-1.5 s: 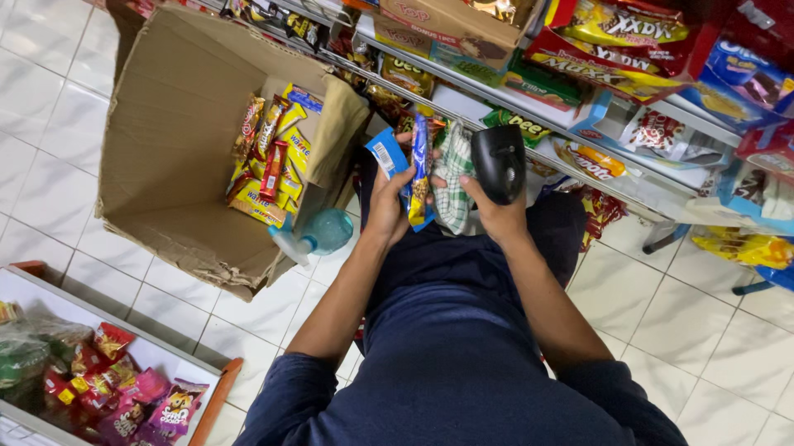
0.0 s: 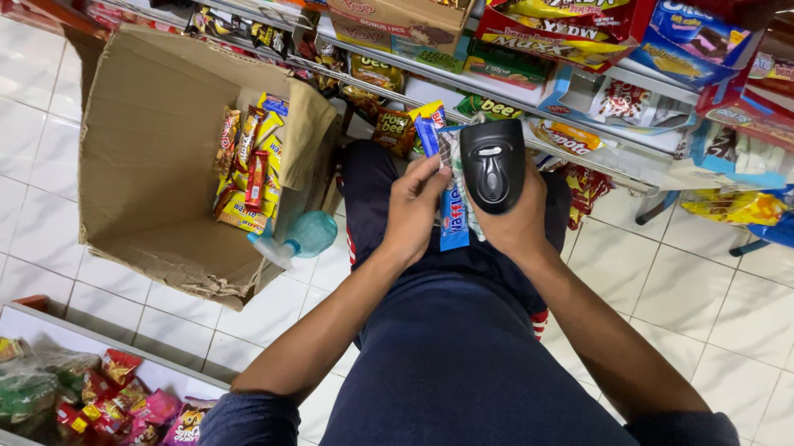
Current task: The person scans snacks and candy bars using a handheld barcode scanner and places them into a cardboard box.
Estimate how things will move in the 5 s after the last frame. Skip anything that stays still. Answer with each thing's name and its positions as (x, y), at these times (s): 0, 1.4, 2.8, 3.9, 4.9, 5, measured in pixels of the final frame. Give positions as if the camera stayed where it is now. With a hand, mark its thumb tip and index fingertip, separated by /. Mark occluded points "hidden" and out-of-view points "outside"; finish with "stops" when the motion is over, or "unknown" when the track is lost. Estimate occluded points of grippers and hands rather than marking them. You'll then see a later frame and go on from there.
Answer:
black handheld barcode scanner: (493, 164) (346, 78) (366, 117) (541, 165) (612, 187) (637, 183)
green and white checked cloth: (457, 159) (345, 141) (335, 119) (322, 137) stops
light blue Waffle bar: (453, 204) (274, 237) (298, 205) (429, 190) (504, 172) (511, 177)
blue and yellow snack bar: (431, 139) (278, 200) (307, 169) (448, 153) (518, 130) (532, 139)
left hand: (447, 175)/(454, 161) (268, 220)/(271, 195) (324, 180)/(295, 168) (451, 165)/(447, 147) (524, 139)/(512, 124) (539, 150)/(532, 138)
right hand: (464, 181)/(486, 150) (327, 114)/(340, 95) (347, 153)/(345, 131) (495, 178)/(514, 161) (573, 198)/(585, 182) (592, 183)/(606, 174)

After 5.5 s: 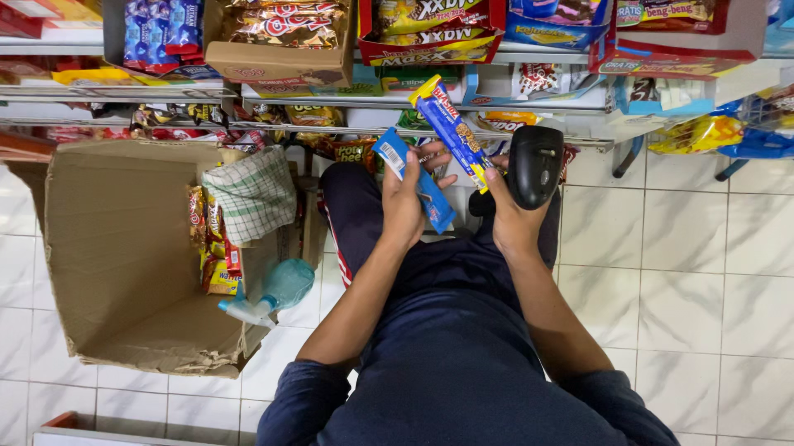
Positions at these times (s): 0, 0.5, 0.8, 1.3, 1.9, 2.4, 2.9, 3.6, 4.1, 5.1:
black handheld barcode scanner: (535, 166) (492, 191) (490, 198) (514, 160) (567, 134) (615, 132) (681, 167) (605, 153) (544, 116) outside
light blue Waffle bar: (414, 181) (426, 181) (437, 182) (450, 180) (485, 172) (517, 167) (568, 162) (503, 145) (426, 130) outside
blue and yellow snack bar: (453, 134) (434, 150) (445, 155) (458, 147) (457, 162) (478, 139) (512, 131) (454, 100) (363, 94) outside
left hand: (409, 155)/(422, 147) (450, 175)/(461, 170) (455, 188)/(467, 169) (456, 193)/(463, 166) (474, 204)/(469, 192) (496, 186)/(502, 159) (511, 133)/(526, 146) (445, 104)/(475, 109) (358, 116)/(383, 89) outside
right hand: (489, 172)/(508, 157) (476, 213)/(485, 180) (482, 223)/(484, 194) (478, 186)/(491, 165) (525, 159)/(542, 142) (563, 162)/(590, 124) (629, 192)/(637, 166) (551, 181)/(566, 158) (492, 153)/(501, 123) outside

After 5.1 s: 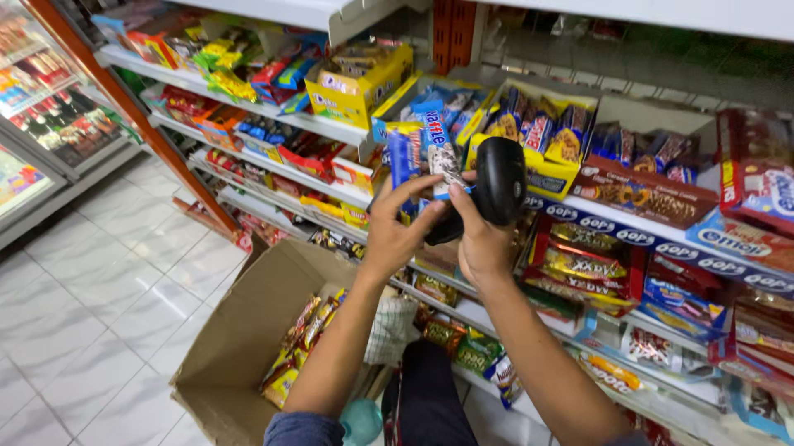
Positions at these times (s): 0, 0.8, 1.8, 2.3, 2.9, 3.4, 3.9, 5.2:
black handheld barcode scanner: (499, 181) (470, 160) (569, 238) (587, 299) (524, 325) (520, 322) (570, 246) (610, 174)
light blue Waffle bar: (438, 146) (421, 147) hidden hidden hidden hidden hidden hidden
blue and yellow snack bar: (403, 167) (396, 132) (500, 263) (501, 263) (460, 262) (452, 262) (510, 224) (558, 124)
left hand: (442, 205)/(437, 176) (420, 159)/(416, 139) (499, 297)/(502, 259) (496, 274)/(510, 265) (469, 266)/(462, 255) (463, 266)/(452, 249) (513, 233)/(529, 211) (561, 158)/(559, 138)
right hand: (456, 192)/(474, 174) (438, 173)/(443, 152) (526, 249)/(549, 224) (546, 308)/(560, 290) (498, 338)/(503, 331) (493, 336)/(498, 326) (520, 269)/(549, 232) (567, 180)/(583, 156)

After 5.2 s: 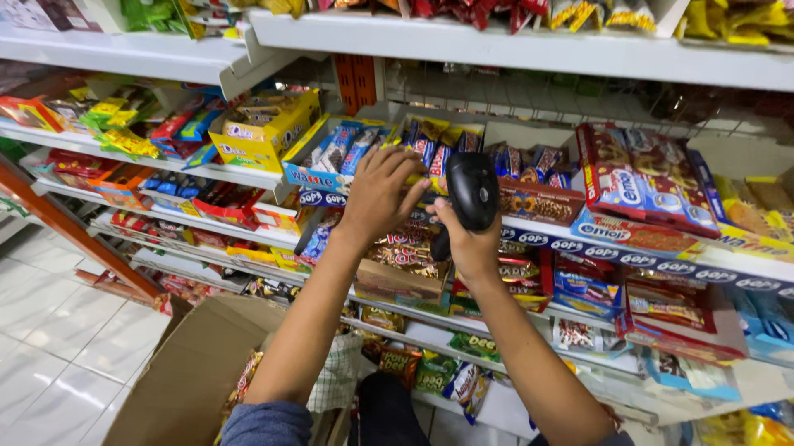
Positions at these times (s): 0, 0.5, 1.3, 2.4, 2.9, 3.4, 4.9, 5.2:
black handheld barcode scanner: (471, 191) (360, 266) (251, 398) (275, 413) (246, 402) (267, 317) (350, 364) (363, 348)
green and white checked cloth: (337, 372) (337, 372) (337, 372) (337, 372) (337, 372) (337, 372) (330, 380) (344, 357)
red and yellow Maxx bar: (241, 408) (241, 408) (241, 408) (241, 408) (205, 358) (71, 324) (183, 344) (216, 345)
red and yellow Maxx bar: (243, 378) (243, 378) (243, 378) (243, 378) (241, 372) (238, 364) (279, 386) (301, 388)
left hand: (428, 183)/(422, 167) (320, 299)/(319, 280) (240, 413)/(230, 413) (280, 419)/(275, 410) (287, 400)/(281, 393) (259, 376)/(245, 363) (306, 385)/(301, 377) (328, 392)/(322, 381)
right hand: (438, 202)/(448, 179) (336, 287)/(341, 276) (274, 388)/(256, 392) (293, 399)/(285, 401) (265, 400)/(249, 393) (254, 349)/(254, 335) (327, 395)/(327, 370) (336, 367)/(346, 355)

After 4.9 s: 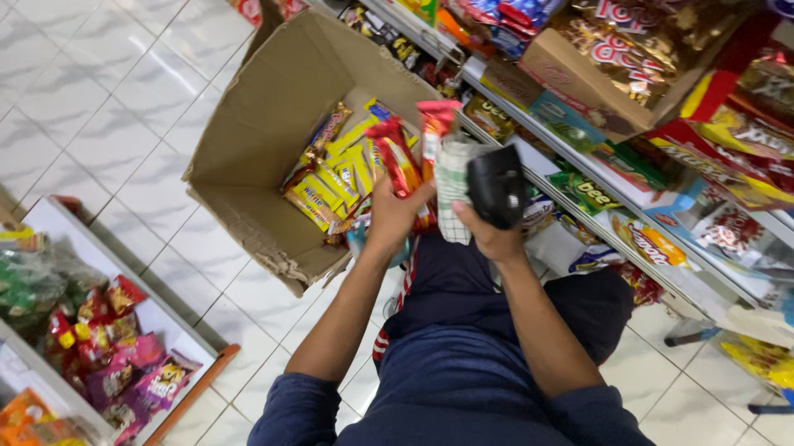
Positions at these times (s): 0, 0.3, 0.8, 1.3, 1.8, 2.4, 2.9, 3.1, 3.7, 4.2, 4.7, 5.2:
black handheld barcode scanner: (496, 187) (519, 174) (530, 203) (515, 210) (494, 205) (496, 206) (499, 207) (508, 204) (509, 187) (499, 152) (472, 153) (469, 155)
green and white checked cloth: (454, 186) (479, 167) (487, 192) (476, 204) (461, 222) (467, 221) (460, 223) (467, 204) (468, 204) (453, 187) (427, 142) (430, 151)
red and yellow Maxx bar: (434, 155) (459, 172) (468, 199) (454, 208) (433, 203) (460, 179) (454, 187) (454, 202) (455, 187) (410, 196) (387, 183) (405, 178)
red and yellow Maxx bar: (401, 171) (427, 185) (436, 203) (427, 210) (403, 202) (447, 204) (434, 203) (432, 212) (421, 191) (370, 196) (361, 176) (373, 178)
left hand: (433, 183)/(426, 171) (456, 203)/(449, 186) (458, 218)/(455, 200) (455, 217)/(454, 205) (428, 202)/(427, 189) (429, 184)/(456, 168) (444, 189)/(444, 165) (451, 201)/(453, 181) (451, 196)/(437, 167) (399, 191)/(386, 167) (373, 173)/(376, 159) (388, 170)/(390, 155)
right hand: (457, 208)/(465, 180) (476, 181)/(493, 172) (489, 211)/(500, 194) (478, 221)/(488, 203) (469, 230)/(481, 195) (473, 224)/(495, 184) (469, 220)/(479, 196) (472, 210)/(484, 195) (474, 194)/(488, 180) (470, 175)/(500, 146) (460, 180)/(465, 143) (457, 180)/(468, 145)

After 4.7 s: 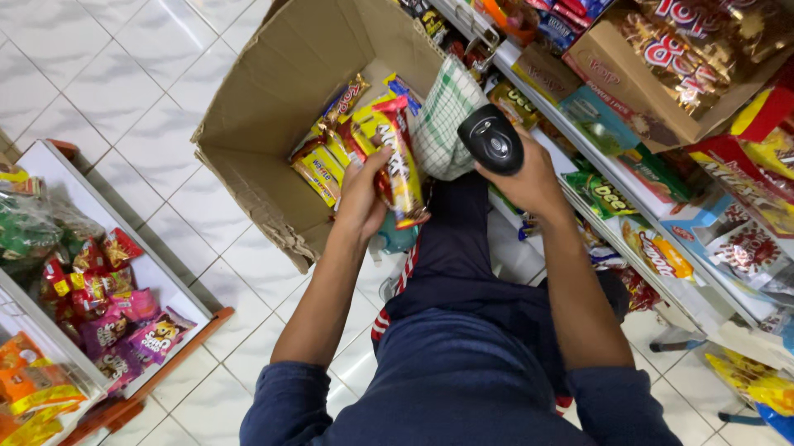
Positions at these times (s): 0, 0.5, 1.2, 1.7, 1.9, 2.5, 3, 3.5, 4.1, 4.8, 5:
black handheld barcode scanner: (491, 140) (487, 142) (546, 206) (595, 229) (592, 232) (616, 240) (553, 240) (580, 251) (587, 253) (635, 260) (656, 260)
red and yellow Maxx bar: (399, 161) (419, 158) (501, 197) (527, 201) (525, 185) (534, 180) (527, 176) (562, 196) (569, 204) (596, 202) (611, 193)
red and yellow Maxx bar: (373, 151) (386, 154) (462, 189) (497, 199) (497, 196) (508, 199) (505, 193) (540, 204) (545, 211) (565, 197) (587, 194)
left hand: (387, 149)/(391, 135) (403, 147)/(406, 132) (498, 192)/(494, 168) (530, 213)/(529, 199) (527, 199)/(525, 185) (534, 186)/(524, 169) (531, 185)/(520, 169) (536, 220)/(551, 190) (546, 234)/(561, 200) (598, 213)/(606, 188) (635, 208)/(644, 152)
right hand: (475, 166)/(485, 128) (471, 167)/(487, 131) (502, 221)/(528, 199) (557, 232)/(573, 213) (551, 235)/(570, 217) (576, 229)/(587, 228) (524, 246)/(524, 246) (555, 265)/(583, 244) (554, 262)/(568, 253) (589, 268)/(616, 238) (595, 258)/(641, 234)

